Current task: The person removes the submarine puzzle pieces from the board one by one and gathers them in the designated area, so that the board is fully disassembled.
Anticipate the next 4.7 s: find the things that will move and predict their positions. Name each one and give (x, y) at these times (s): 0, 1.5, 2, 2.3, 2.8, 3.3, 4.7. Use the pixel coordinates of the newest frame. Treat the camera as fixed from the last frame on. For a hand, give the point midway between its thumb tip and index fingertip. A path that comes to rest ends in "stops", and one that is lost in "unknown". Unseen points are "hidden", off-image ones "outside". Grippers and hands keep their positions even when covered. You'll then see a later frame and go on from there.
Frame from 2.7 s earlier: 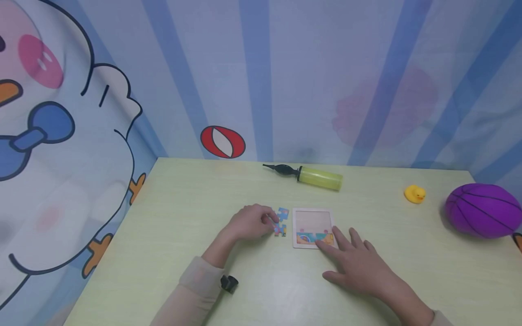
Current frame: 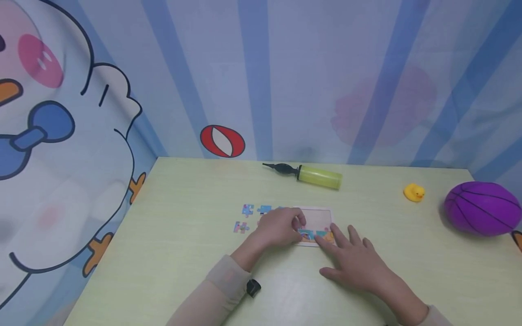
blue and orange corner puzzle piece: (305, 235) (249, 240) (238, 244) stops
left hand: (299, 226) (248, 227) (237, 230) (237, 229) (263, 222) (289, 222) (306, 231)

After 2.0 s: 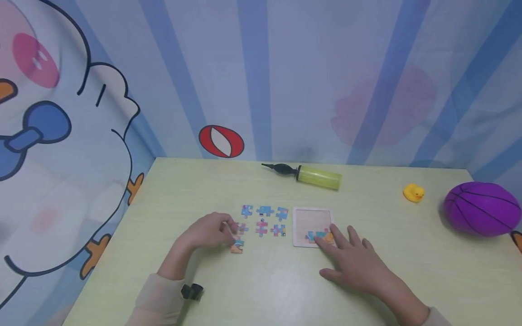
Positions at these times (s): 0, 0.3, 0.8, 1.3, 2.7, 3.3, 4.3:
teal edge puzzle piece: (315, 235) (315, 235) (315, 235) (315, 235) (315, 237) (316, 236) (272, 240)
left hand: (236, 231) (236, 230) (263, 223) (289, 223) (305, 231) (304, 227) (266, 231)

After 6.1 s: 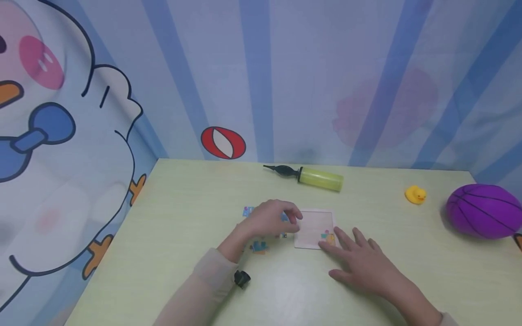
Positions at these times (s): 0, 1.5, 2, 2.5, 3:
yellow and orange corner puzzle piece: (329, 238) (329, 239) (325, 235) (300, 235) (280, 246)
left hand: (296, 219) (320, 228) (315, 222) (295, 222) (277, 232)

